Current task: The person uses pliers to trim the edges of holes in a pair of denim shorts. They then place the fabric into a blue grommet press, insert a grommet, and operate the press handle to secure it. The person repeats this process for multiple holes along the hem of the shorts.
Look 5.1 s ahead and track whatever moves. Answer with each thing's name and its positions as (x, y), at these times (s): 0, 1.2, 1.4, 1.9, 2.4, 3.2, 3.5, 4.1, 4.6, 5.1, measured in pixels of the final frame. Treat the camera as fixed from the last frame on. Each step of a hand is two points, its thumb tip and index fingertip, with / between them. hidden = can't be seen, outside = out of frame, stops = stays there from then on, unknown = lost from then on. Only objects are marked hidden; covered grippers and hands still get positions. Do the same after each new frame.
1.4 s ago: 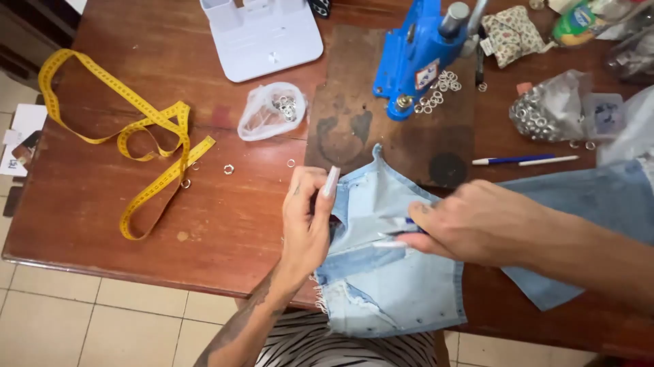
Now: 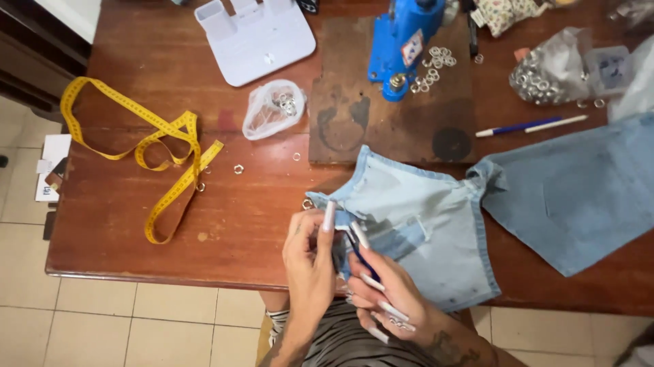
light blue denim shorts: (437, 226) (431, 220) (428, 216) (425, 216) (424, 216) (422, 219) (430, 231) (411, 227) (413, 228) (403, 222)
blue-handled snips: (361, 255) (357, 243) (355, 241) (357, 239) (378, 245) (458, 260) (440, 262) (435, 195) (402, 175) (405, 164)
small denim scrap: (342, 219) (340, 222) (337, 223) (336, 226) (285, 234) (267, 199) stops
left hand: (326, 221)/(336, 229) (324, 229)/(335, 237) (323, 229)/(335, 234) (326, 231)/(337, 239) (274, 239)/(280, 232) (340, 219)/(317, 192) (361, 199)/(348, 188) (350, 161)/(362, 154) (350, 144)/(349, 163) (355, 145)/(347, 171)
right hand: (358, 245)/(362, 276) (356, 228)/(361, 265) (353, 227)/(366, 262) (354, 225)/(366, 259) (381, 229)/(390, 263) (472, 228)/(459, 260) (443, 249)/(440, 284) (426, 191)/(422, 217) (399, 181)/(429, 181) (410, 170)/(440, 162)

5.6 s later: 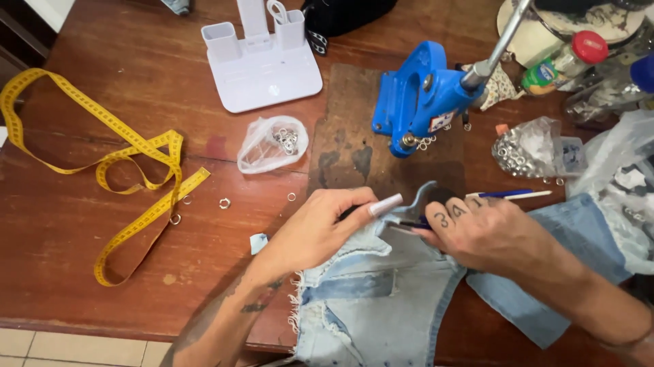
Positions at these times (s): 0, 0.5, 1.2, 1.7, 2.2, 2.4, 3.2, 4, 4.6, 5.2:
blue-handled snips: (413, 224) (414, 227) (422, 238) (434, 227) (430, 233) (430, 232) (432, 237) (430, 236) (429, 239) (437, 246)
left hand: (385, 203)/(366, 228) (387, 205)/(358, 235) (366, 238)/(388, 232) (366, 220)/(381, 235) (374, 224)/(389, 240) (370, 223)/(385, 237) (374, 224)/(386, 241) (367, 227)/(394, 234) (367, 231)/(392, 238) (367, 226)/(394, 232)
right hand: (412, 232)/(448, 223) (410, 237)/(451, 232) (431, 254)/(446, 242) (437, 242)/(447, 225) (429, 247)/(450, 228) (429, 245)/(456, 227) (435, 251)/(447, 238) (432, 242)/(465, 232) (437, 250)/(469, 240) (442, 259)/(471, 244)

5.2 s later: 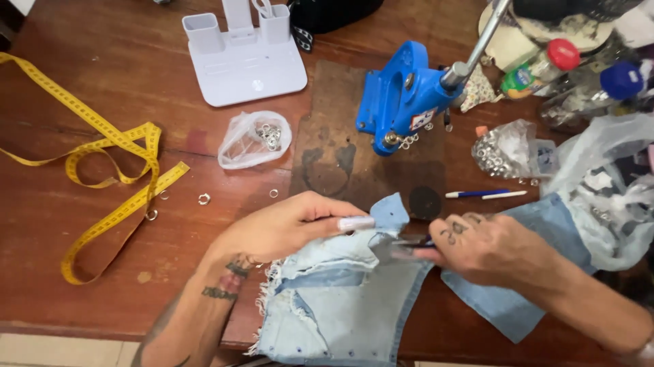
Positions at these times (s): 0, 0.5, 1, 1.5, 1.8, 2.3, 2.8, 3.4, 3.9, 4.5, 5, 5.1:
light blue denim shorts: (380, 277) (383, 277) (382, 277) (382, 281) (381, 281) (383, 281) (383, 290) (384, 290) (383, 292) stops
blue-handled snips: (417, 243) (411, 234) (414, 233) (414, 235) (411, 235) (413, 238) (412, 250) (421, 250) (415, 250) (416, 253) (418, 257) (420, 261)
left hand: (349, 223)/(376, 228) (350, 223)/(375, 230) (349, 222)/(376, 229) (357, 230)/(380, 236) (352, 227)/(378, 233) (355, 229)/(382, 236) (351, 241)/(377, 246) (363, 238)/(385, 247) (362, 241)/(387, 249) (366, 242)/(390, 252) (360, 241)/(383, 250) (361, 243)/(386, 247)
right hand: (422, 256)/(450, 241) (412, 246)/(442, 235) (416, 248)/(443, 238) (409, 249)/(442, 237) (415, 248)/(441, 237) (414, 249)/(438, 236) (422, 261)/(450, 250) (418, 263)/(449, 251) (412, 262)/(438, 248) (409, 262)/(440, 249) (425, 269)/(446, 252) (422, 273)/(451, 265)

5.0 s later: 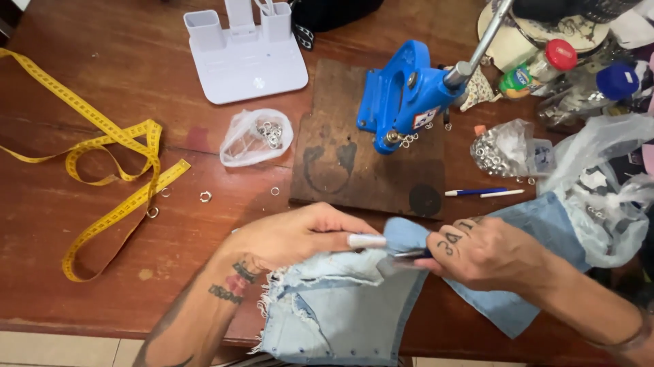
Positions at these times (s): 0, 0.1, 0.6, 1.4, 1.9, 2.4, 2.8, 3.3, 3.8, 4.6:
blue-handled snips: (419, 254) (420, 257) (421, 247) (426, 254) (428, 251) (426, 253) (437, 252) (432, 256) (433, 254) (438, 253)
left hand: (363, 238)/(385, 246) (363, 239)/(388, 244) (366, 237)/(390, 243) (359, 244)/(385, 247) (373, 244)/(396, 253) (372, 245)/(396, 255) (372, 244)/(396, 253) (377, 249)/(398, 262) (376, 248)/(398, 259) (374, 248)/(399, 251)
right hand: (426, 265)/(446, 248) (422, 269)/(450, 261) (413, 260)/(452, 249) (423, 267)/(461, 251) (420, 266)/(455, 246) (421, 267)/(457, 254) (435, 268)/(467, 254) (423, 274)/(466, 257) (427, 268)/(462, 251) (425, 268)/(467, 257)

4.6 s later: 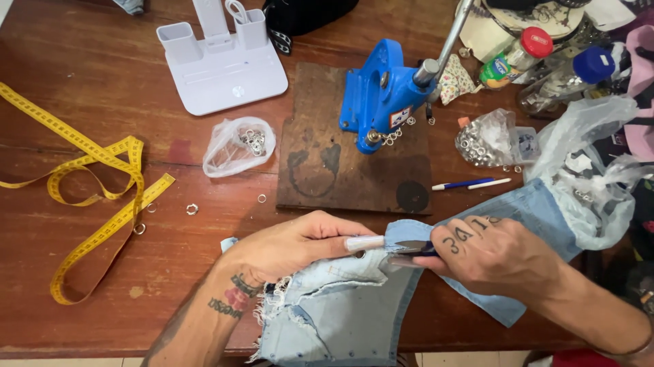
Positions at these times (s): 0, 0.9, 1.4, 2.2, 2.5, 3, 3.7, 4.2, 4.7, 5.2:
light blue denim shorts: (380, 292) (378, 292) (379, 291) (377, 294) (371, 279) (388, 263) (391, 261) (401, 271) stops
blue-handled snips: (424, 248) (424, 248) (424, 246) (410, 260) (422, 240) (457, 223) (477, 225) (481, 220) (485, 215) (485, 215)
left hand: (359, 247)/(385, 249) (360, 247)/(386, 250) (359, 247)/(386, 250) (358, 256)/(385, 257) (339, 237)/(366, 234) (329, 190)/(323, 200) (307, 200)/(317, 179) (341, 270)/(362, 250) (341, 276)/(358, 258) (340, 277)/(355, 265)
right hand: (412, 264)/(453, 250) (420, 266)/(454, 248) (416, 262)/(459, 251) (407, 274)/(442, 251) (417, 263)/(444, 230) (449, 228)/(476, 241) (461, 212)/(485, 226) (397, 159)/(412, 146) (377, 170)/(388, 135) (394, 187)/(388, 161)

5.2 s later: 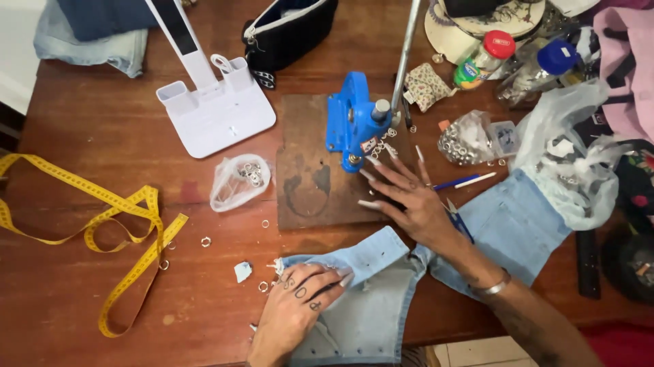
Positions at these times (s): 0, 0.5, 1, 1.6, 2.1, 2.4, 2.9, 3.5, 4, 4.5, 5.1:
light blue denim shorts: (386, 285) (393, 293) (391, 296) (389, 294) (388, 292) (380, 293) (387, 264) (375, 244) stops
silver grommet: hidden (372, 200) hidden hidden (352, 161) (350, 163) (350, 163) hidden hidden hidden hidden
left hand: (333, 294)/(346, 282) (336, 297)/(350, 294) (333, 296)/(348, 292) (335, 298)/(347, 293) (333, 298)/(346, 292) (331, 258)/(340, 245) (329, 193)/(328, 187) (320, 158)/(316, 158) (320, 156)/(316, 157) (325, 164)/(336, 148) (325, 182)/(343, 172)
right hand: (378, 203)/(369, 181) (380, 204)/(404, 186) (372, 194)/(384, 191) (353, 166)/(366, 152) (351, 166)/(363, 151) (392, 256)/(378, 202) (377, 183)/(375, 180) (365, 150)/(372, 151) (365, 152)/(372, 156) (362, 153)/(368, 158) (363, 153)/(364, 163)

